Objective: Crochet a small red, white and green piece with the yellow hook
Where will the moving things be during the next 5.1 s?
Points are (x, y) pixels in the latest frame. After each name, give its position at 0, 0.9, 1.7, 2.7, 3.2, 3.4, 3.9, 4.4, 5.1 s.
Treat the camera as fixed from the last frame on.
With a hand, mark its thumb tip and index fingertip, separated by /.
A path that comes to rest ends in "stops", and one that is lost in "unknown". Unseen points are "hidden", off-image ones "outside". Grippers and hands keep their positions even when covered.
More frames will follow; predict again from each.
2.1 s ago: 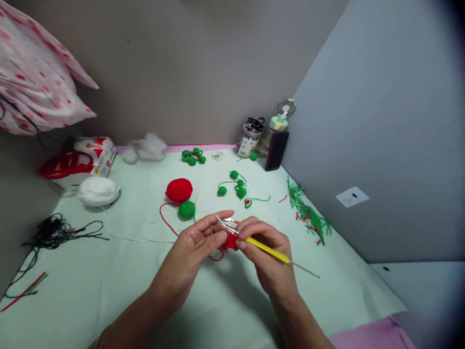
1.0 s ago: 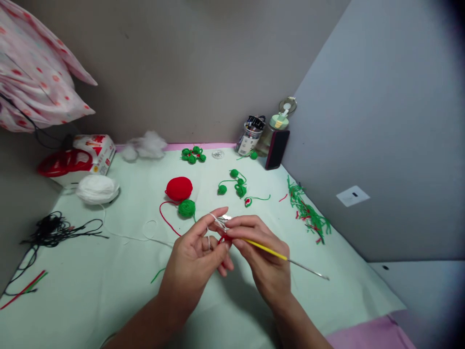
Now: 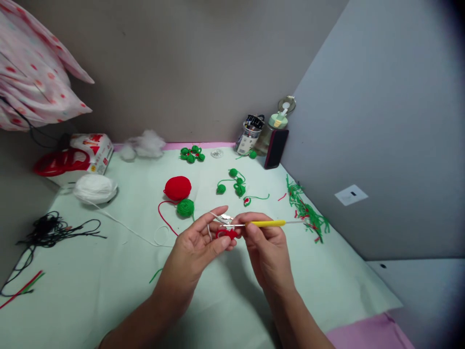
yellow crochet hook: (267, 224) (285, 247) (261, 291) (276, 264) (272, 275) (265, 294) (288, 236) (253, 286) (284, 231)
small red and white crochet piece: (227, 235) (223, 235) (231, 237) (226, 235) (228, 236) (232, 241) (229, 245) (224, 237) (222, 238)
left hand: (234, 232)/(227, 207) (231, 232)/(226, 208) (228, 226)/(228, 208) (222, 225)/(223, 211) (229, 231)/(225, 208) (234, 235)/(237, 216) (225, 242)/(231, 216) (234, 232)/(233, 214) (232, 237)/(236, 224)
right hand: (247, 223)/(241, 219) (252, 239)/(239, 240) (232, 253)/(227, 244) (244, 243)/(232, 238) (241, 245)/(228, 239) (238, 251)/(229, 246) (261, 235)/(250, 238) (234, 245)/(225, 237) (263, 231)/(253, 232)

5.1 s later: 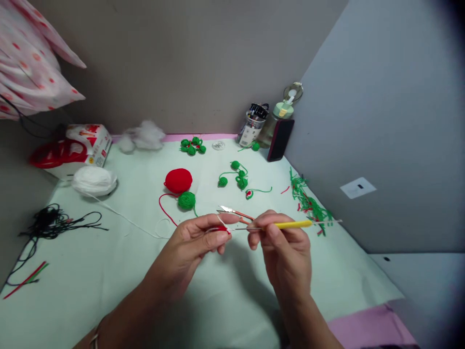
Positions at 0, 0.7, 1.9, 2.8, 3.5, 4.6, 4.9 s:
yellow crochet hook: (291, 225) (279, 221) (292, 249) (296, 278) (284, 249) (285, 235) (285, 229)
small red and white crochet piece: (225, 232) (233, 234) (232, 235) (233, 237) (238, 241) (233, 239) (235, 238)
left hand: (235, 230)/(239, 218) (233, 228)/(234, 208) (236, 230)/(233, 206) (238, 234)/(231, 207) (240, 236)/(242, 214) (242, 237)/(238, 212) (237, 230)/(236, 209)
right hand: (268, 225)/(257, 225) (259, 221)/(250, 223) (257, 237)/(245, 236) (248, 250)/(237, 244) (252, 235)/(242, 235) (256, 231)/(248, 232) (260, 229)/(251, 231)

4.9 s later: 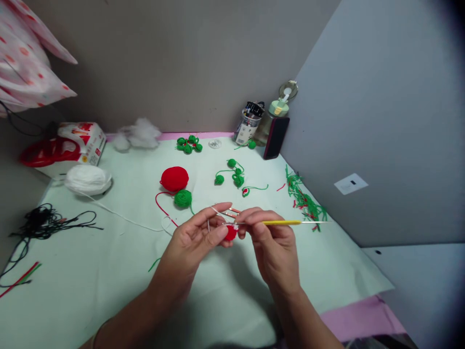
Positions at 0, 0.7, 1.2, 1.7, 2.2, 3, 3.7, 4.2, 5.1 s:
yellow crochet hook: (279, 223) (276, 211) (288, 234) (290, 218) (278, 227) (283, 217) (282, 217) (287, 219) (287, 226)
small red and white crochet piece: (230, 233) (229, 236) (228, 236) (228, 233) (233, 235) (227, 238) (228, 242) (232, 242) (226, 240)
left hand: (232, 224)/(232, 204) (228, 227)/(231, 206) (230, 227)/(230, 206) (229, 225)/(228, 204) (236, 233)/(233, 207) (224, 218)/(233, 209) (220, 219)/(227, 210) (229, 223)/(232, 210) (230, 232)/(233, 212)
right hand: (255, 223)/(246, 225) (262, 216)/(253, 225) (259, 231)/(246, 234) (267, 221)/(256, 225) (251, 226)/(241, 228) (263, 220)/(251, 226) (263, 221)/(251, 228) (265, 223)/(253, 228) (260, 230)/(247, 232)

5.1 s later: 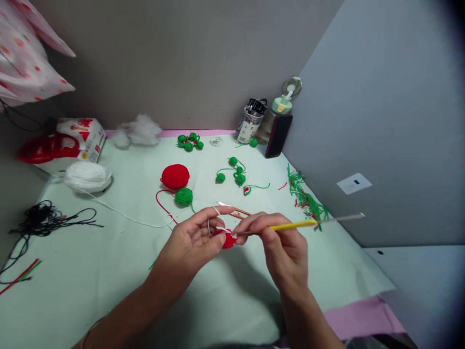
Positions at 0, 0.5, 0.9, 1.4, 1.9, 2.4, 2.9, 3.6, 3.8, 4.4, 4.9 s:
yellow crochet hook: (291, 226) (250, 287) (286, 259) (286, 234) (292, 236) (304, 254) (300, 237) (289, 312) (295, 305) (277, 249) (286, 225)
small red and white crochet piece: (228, 239) (231, 235) (230, 235) (235, 241) (231, 242) (234, 251) (237, 248) (222, 243) (229, 250) (232, 240) (227, 242)
left hand: (232, 232)/(235, 211) (238, 230)/(235, 206) (235, 229)/(231, 205) (242, 237)/(241, 213) (232, 222)/(234, 210) (224, 213)/(238, 206) (238, 231)/(235, 203) (227, 213)/(241, 217) (236, 232)/(239, 213) (236, 229)/(234, 205) (232, 231)/(234, 208)
right hand: (262, 230)/(250, 232) (236, 246)/(221, 239) (250, 244)/(243, 236) (259, 230)/(249, 230) (263, 236)/(253, 238) (266, 254)/(252, 254) (269, 240)/(259, 243) (239, 261)/(221, 261) (243, 261)/(226, 259) (245, 234)/(235, 231) (267, 224)/(257, 227)

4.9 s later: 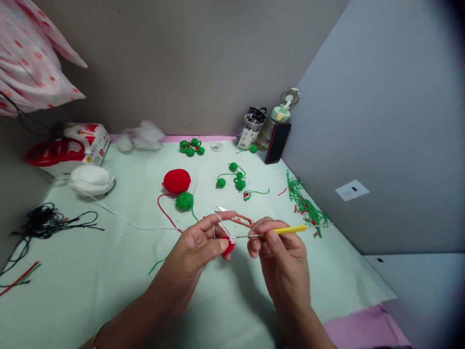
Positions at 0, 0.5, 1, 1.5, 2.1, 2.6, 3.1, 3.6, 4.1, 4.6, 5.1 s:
yellow crochet hook: (286, 230) (284, 231) (284, 229) (279, 223) (298, 265) (267, 317) (263, 315) (266, 318) (281, 312) (292, 244) (283, 270)
small red and white crochet piece: (228, 246) (233, 248) (232, 249) (235, 245) (233, 244) (229, 248) (229, 245) (239, 247) (243, 253) (242, 253) (235, 247)
left hand: (233, 236)/(235, 213) (239, 238)/(237, 209) (239, 240)/(240, 216) (240, 239)/(237, 214) (238, 237)/(234, 213) (232, 226)/(236, 215) (230, 230)/(232, 213) (238, 235)/(243, 218) (247, 247)/(250, 223) (243, 249)/(245, 222) (243, 238)/(246, 219)
right hand: (268, 228)/(258, 232) (263, 230)/(253, 233) (267, 230)/(258, 235) (264, 224)/(254, 230) (263, 253)/(248, 249) (239, 263)/(224, 257) (237, 259)/(224, 254) (246, 264)/(230, 259) (243, 263)/(231, 261) (265, 243)/(256, 244) (249, 247)/(238, 242)

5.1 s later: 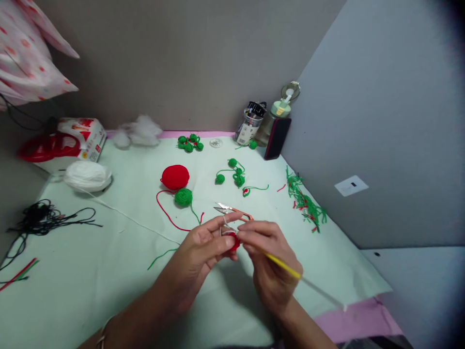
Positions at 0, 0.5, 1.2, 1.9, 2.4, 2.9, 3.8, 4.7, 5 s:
yellow crochet hook: (280, 264) (293, 232) (283, 221) (295, 249) (289, 225) (303, 262) (289, 283) (287, 226) (296, 238)
left hand: (241, 233)/(244, 215) (234, 232)/(242, 221) (238, 235)/(238, 213) (235, 227)/(236, 210) (232, 227)/(235, 211) (239, 235)/(236, 214) (239, 234)/(236, 212) (239, 231)/(237, 217) (236, 231)/(234, 215)
right hand: (247, 242)/(236, 236) (270, 230)/(262, 231) (270, 221)/(258, 228) (264, 239)/(255, 238) (271, 230)/(259, 235) (264, 249)/(251, 244) (250, 253)/(241, 243) (269, 226)/(258, 231) (268, 237)/(256, 237)

